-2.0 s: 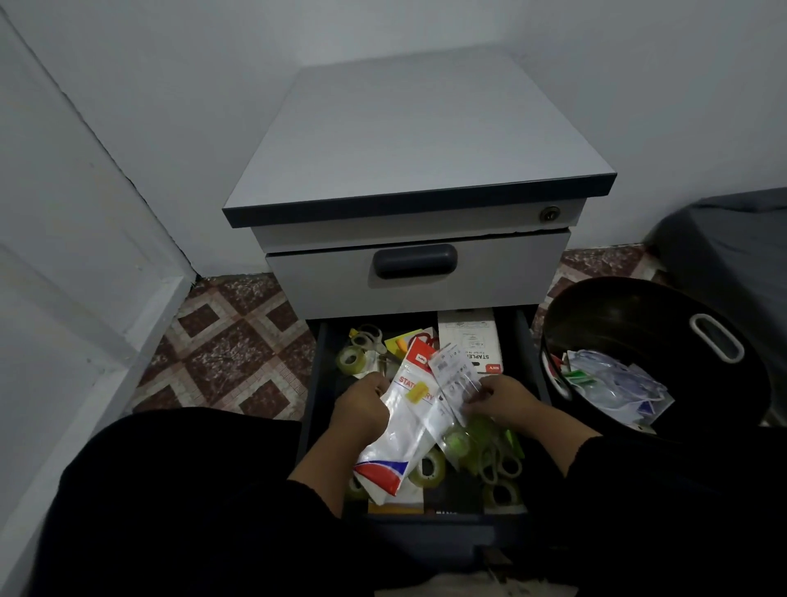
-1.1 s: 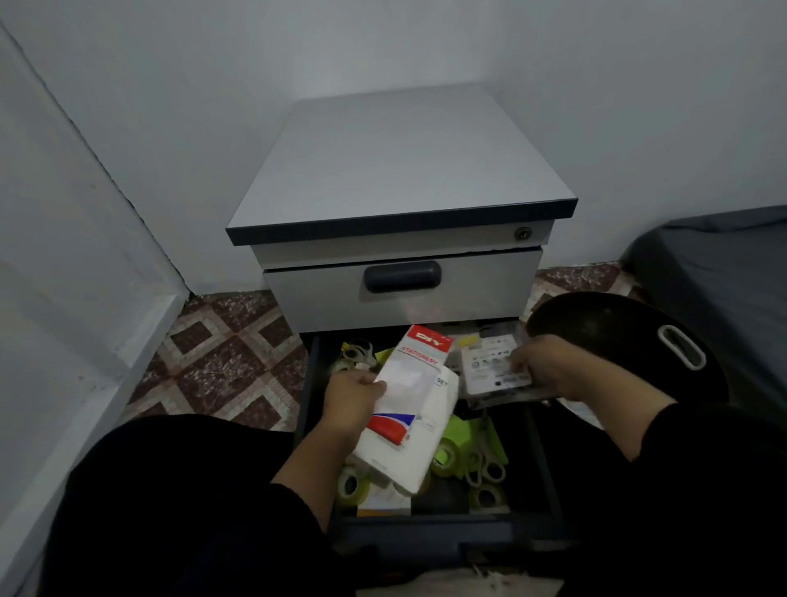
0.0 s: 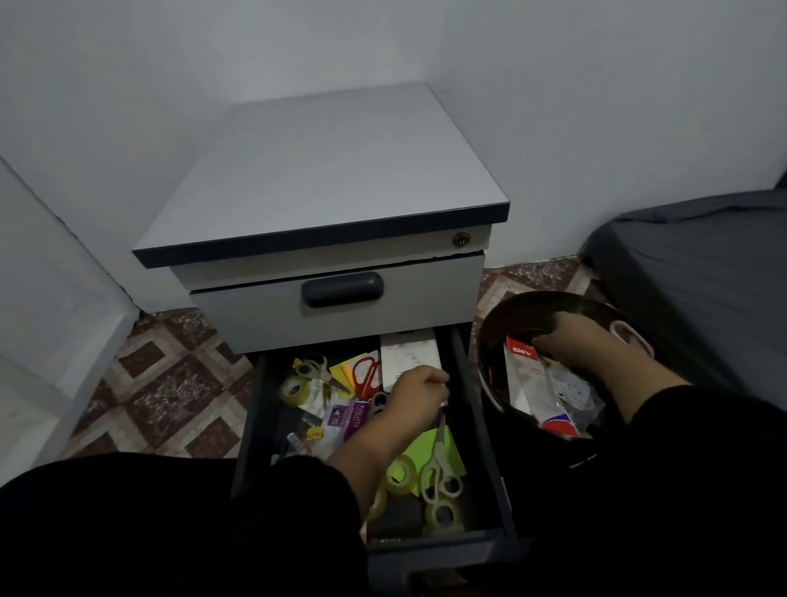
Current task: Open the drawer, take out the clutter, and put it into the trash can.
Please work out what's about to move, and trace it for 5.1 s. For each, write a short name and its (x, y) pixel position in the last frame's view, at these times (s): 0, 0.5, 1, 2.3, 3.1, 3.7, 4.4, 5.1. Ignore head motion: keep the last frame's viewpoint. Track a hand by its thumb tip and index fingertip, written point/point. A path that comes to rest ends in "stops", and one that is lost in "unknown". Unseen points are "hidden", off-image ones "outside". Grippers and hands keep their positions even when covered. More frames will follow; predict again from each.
white stapler set card: (409, 357) (409, 357) (409, 362) (410, 406) (546, 372) (561, 380) stops
purple and clear packaging: (343, 423) (343, 423) (344, 439) (341, 439) (343, 433) (343, 433) (372, 437) (376, 434)
left hand: (441, 389)/(449, 380) (302, 423)/(318, 430) (326, 419)/(326, 399) (312, 415)/(325, 411) (500, 368)/(500, 376) (307, 435)/(307, 438) (349, 464)/(369, 431) (359, 461)/(366, 453)
right hand: (537, 341)/(550, 334) (425, 410)/(416, 390) (424, 412)/(415, 380) (426, 413)/(429, 414) (581, 348)/(603, 347) (428, 426)/(428, 412) (396, 456)/(413, 455) (385, 445)/(386, 438)

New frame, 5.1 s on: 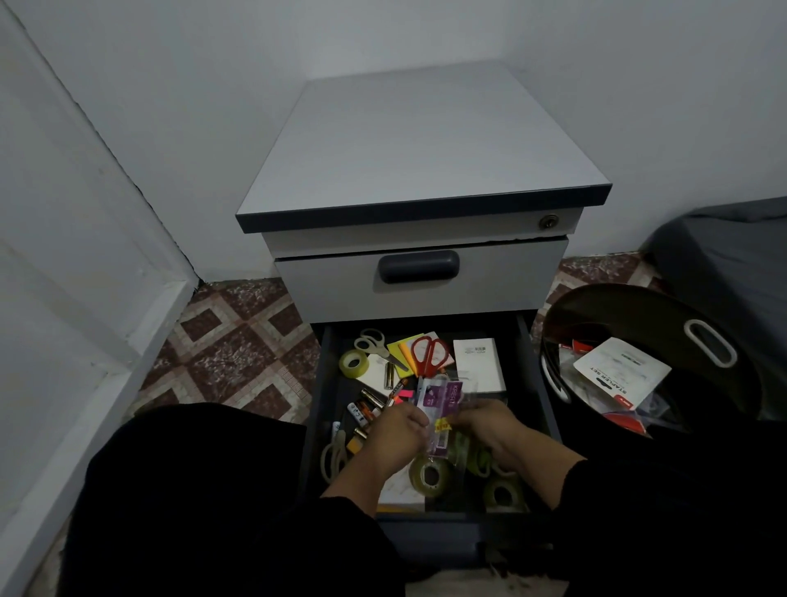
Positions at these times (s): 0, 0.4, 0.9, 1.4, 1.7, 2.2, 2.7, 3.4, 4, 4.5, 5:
purple and clear packaging: (439, 411) (455, 409) (547, 360) (597, 356) (606, 355) stops
small clear plastic tray: hidden hidden hidden hidden hidden hidden (498, 483) (481, 467) (565, 354) (664, 415) (664, 415)
left hand: (420, 436)/(428, 428) (400, 420)/(408, 414) (430, 406)/(439, 402) (424, 408)/(430, 402) (390, 417)/(388, 396) (368, 466)/(370, 439) (370, 461)/(372, 438) (390, 490)/(404, 460) (418, 432)/(428, 428) (399, 428)/(405, 419) (405, 427)/(412, 432)
right hand: (448, 423)/(447, 416) (458, 397)/(459, 405) (573, 342)/(559, 332) (638, 342)/(613, 346) (543, 360)/(543, 338) (478, 494)/(489, 447) (487, 498)/(504, 490) (474, 459)/(474, 450) (583, 349)/(579, 351) (522, 372)/(513, 379) (490, 416)/(484, 406)

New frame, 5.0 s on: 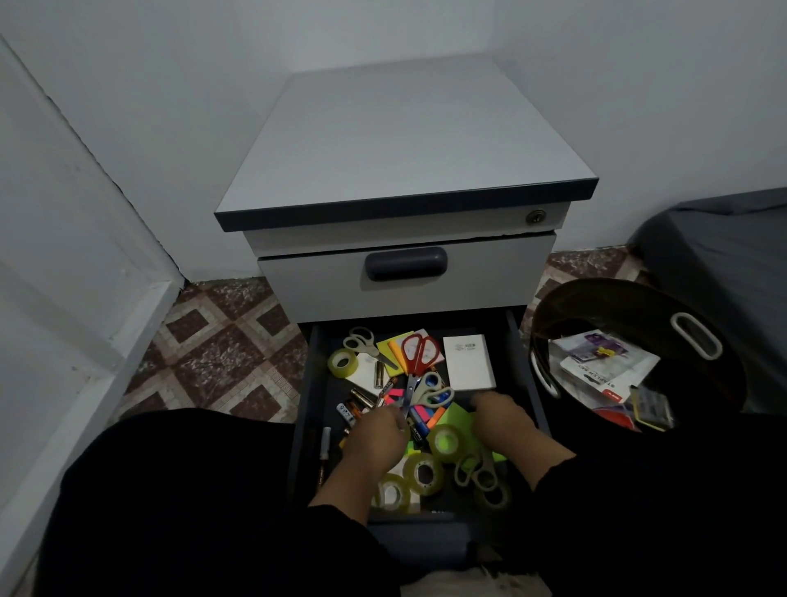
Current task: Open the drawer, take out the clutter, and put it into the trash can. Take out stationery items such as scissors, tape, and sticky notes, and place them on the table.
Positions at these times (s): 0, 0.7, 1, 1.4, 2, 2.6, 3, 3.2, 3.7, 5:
red-handled scissors: (418, 359) (418, 359) (418, 359) (418, 359) (417, 354) (430, 353) (416, 312) (406, 259) (356, 83) (348, 88)
cream-handled scissors: (428, 391) (428, 391) (428, 391) (428, 391) (428, 386) (424, 376) (406, 346) (396, 300) (356, 111) (374, 96)
green sticky note pad: (457, 420) (463, 393) (460, 395) (458, 394) (460, 401) (470, 387) (464, 356) (465, 305) (444, 129) (433, 105)
small white box: (469, 362) (469, 362) (464, 356) (462, 359) (461, 361) (468, 350) (467, 313) (474, 256) (455, 106) (436, 96)
left hand: (395, 426)/(402, 431) (389, 410)/(390, 409) (408, 399)/(397, 392) (396, 397)/(391, 396) (400, 400)/(394, 400) (393, 393)/(396, 394) (380, 383)/(374, 376) (369, 340)/(364, 331) (351, 136)/(348, 152) (340, 125)/(346, 122)
right hand: (480, 413)/(474, 403) (489, 378)/(487, 372) (458, 389)/(484, 370) (457, 381)/(481, 379) (461, 383)/(467, 381) (474, 369)/(477, 371) (485, 339)/(478, 325) (492, 289)/(492, 265) (480, 116)/(474, 113) (449, 100)/(449, 73)

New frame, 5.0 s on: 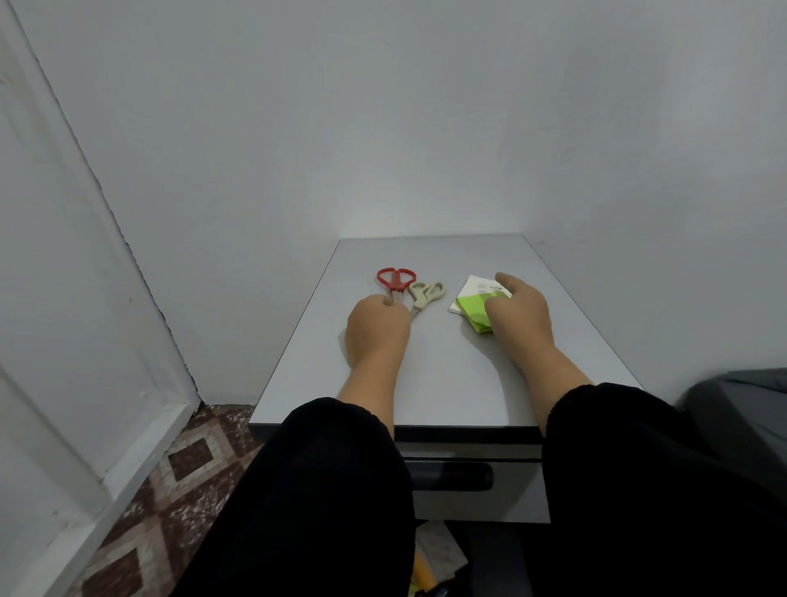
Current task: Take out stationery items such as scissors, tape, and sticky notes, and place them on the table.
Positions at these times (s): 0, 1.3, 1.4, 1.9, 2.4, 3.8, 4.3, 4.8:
pink sticky tab: hidden (407, 308) (398, 297) (492, 358) stops
left hand: (385, 319)/(393, 323) (390, 301)/(386, 313) (386, 294)/(385, 306) (404, 307)/(413, 299) (400, 315)/(407, 307) (411, 497)/(429, 490) outside outside
right hand: (496, 309)/(494, 275) (500, 307)/(496, 276) (500, 306)/(496, 274) (500, 315)/(478, 295) (492, 313)/(481, 293) (521, 479)/(508, 462) outside outside

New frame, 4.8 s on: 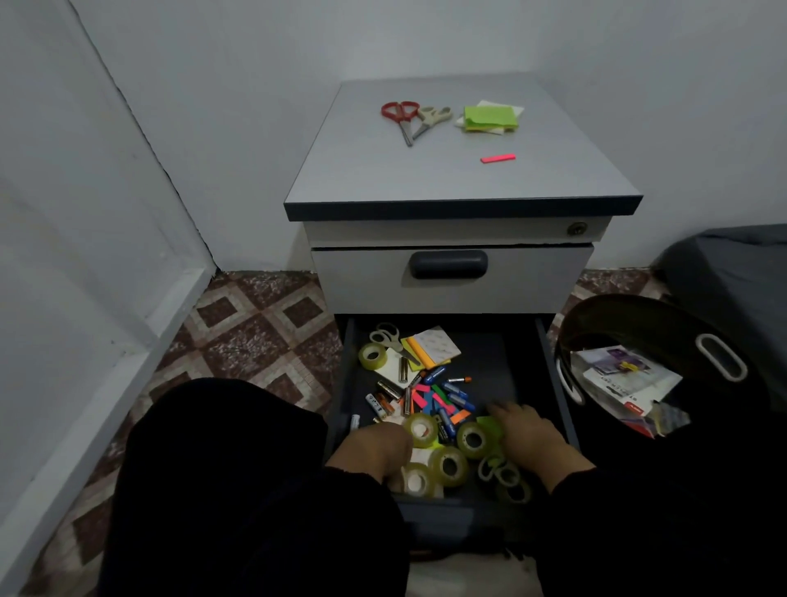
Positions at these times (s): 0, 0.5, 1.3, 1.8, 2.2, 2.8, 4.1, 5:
green sticky note pad: (491, 433) (499, 431) (499, 404) stops
cream-handled scissors: (399, 453) (409, 436) (414, 428) (414, 431) (417, 426) (415, 404) (455, 430) (450, 417)
cream-handled scissors: (498, 468) (498, 468) (498, 468) (515, 460) (452, 440) (455, 436) (462, 443) (461, 442)
yellowish tape roll: (473, 438) (473, 438) (473, 438) (473, 438) (473, 438) (474, 414) stops
yellowish tape roll: (448, 466) (448, 466) (448, 466) (448, 466) (448, 466) (448, 466) (476, 457) (476, 446)
left hand: (392, 467)/(396, 453) (398, 422)/(401, 417) (401, 425)/(405, 400) (400, 425)/(399, 408) (410, 415)/(401, 411) (439, 431)/(424, 390) (454, 433)/(435, 415) (454, 426)/(447, 424)
right hand: (499, 424)/(488, 399) (505, 409)/(496, 403) (513, 417)/(529, 399) (505, 436)/(518, 429) (456, 428)/(457, 424) (477, 438)/(471, 428) (467, 447)/(471, 440) (473, 444)/(468, 426)

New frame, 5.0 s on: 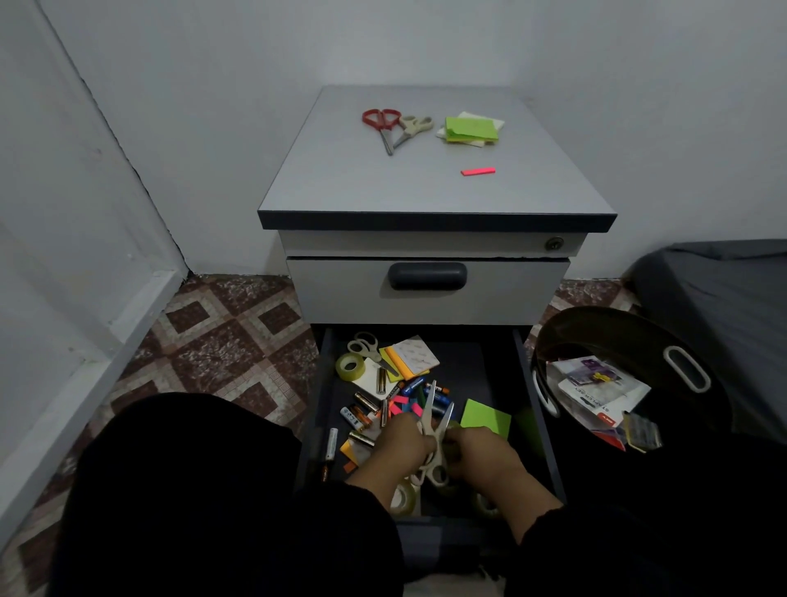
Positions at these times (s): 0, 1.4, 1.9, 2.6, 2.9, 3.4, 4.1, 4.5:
cream-handled scissors: (427, 431) (370, 117) (392, 129) (371, 133) (360, 123) stops
cream-handled scissors: (438, 455) (386, 121) (396, 114) (391, 122) stops
yellowish tape roll: (453, 443) (408, 153) (407, 153) (406, 153) (395, 152) (379, 147) stops
yellowish tape roll: (451, 470) (403, 177) (402, 178) (401, 178) (396, 178) (377, 169) stops
left hand: (431, 439)/(424, 437) (376, 117)/(371, 117) (389, 104)/(381, 117) (358, 101)/(362, 115) (339, 107)/(337, 106) (324, 111)/(329, 111) (336, 116)/(339, 114) (358, 195)/(371, 184)
right hand: (450, 458)/(445, 439) (407, 167)/(406, 152) (406, 167)/(403, 153) (404, 168)/(403, 153) (395, 169)/(390, 154) (375, 159)/(374, 144) (409, 129)/(397, 124) (448, 250)/(433, 248)

